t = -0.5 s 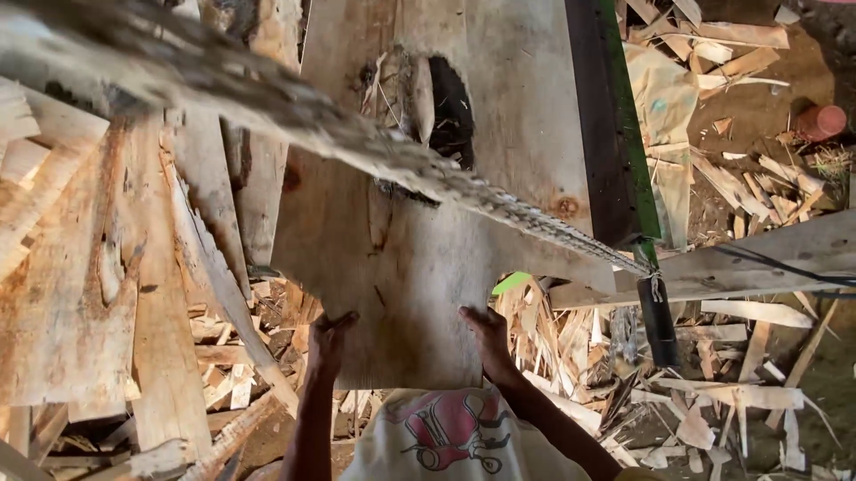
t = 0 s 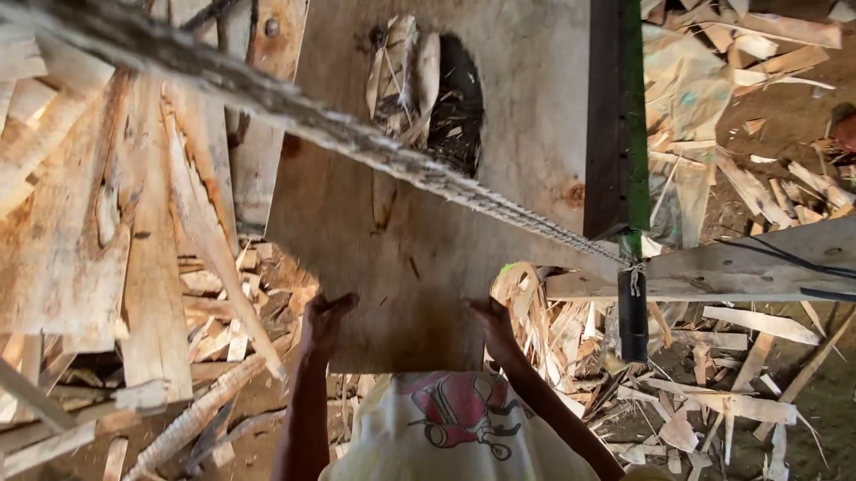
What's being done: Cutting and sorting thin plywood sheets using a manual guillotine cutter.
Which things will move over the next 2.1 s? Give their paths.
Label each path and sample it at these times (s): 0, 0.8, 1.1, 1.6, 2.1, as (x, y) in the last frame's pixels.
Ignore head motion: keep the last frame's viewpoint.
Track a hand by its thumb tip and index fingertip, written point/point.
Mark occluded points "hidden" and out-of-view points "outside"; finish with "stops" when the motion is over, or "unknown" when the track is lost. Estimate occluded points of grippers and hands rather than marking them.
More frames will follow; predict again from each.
thin plywood sheet with a large hole: (417, 198) (422, 215) (422, 215) (425, 200) (434, 180)
left hand: (353, 299)/(350, 295) (368, 324)/(370, 316) (378, 330)/(376, 320) (366, 307)/(368, 295) (383, 289)/(386, 281)
right hand: (470, 309)/(466, 301) (543, 302)/(533, 293) (653, 299)/(616, 290) (633, 305)/(635, 298) (626, 297)/(631, 279)

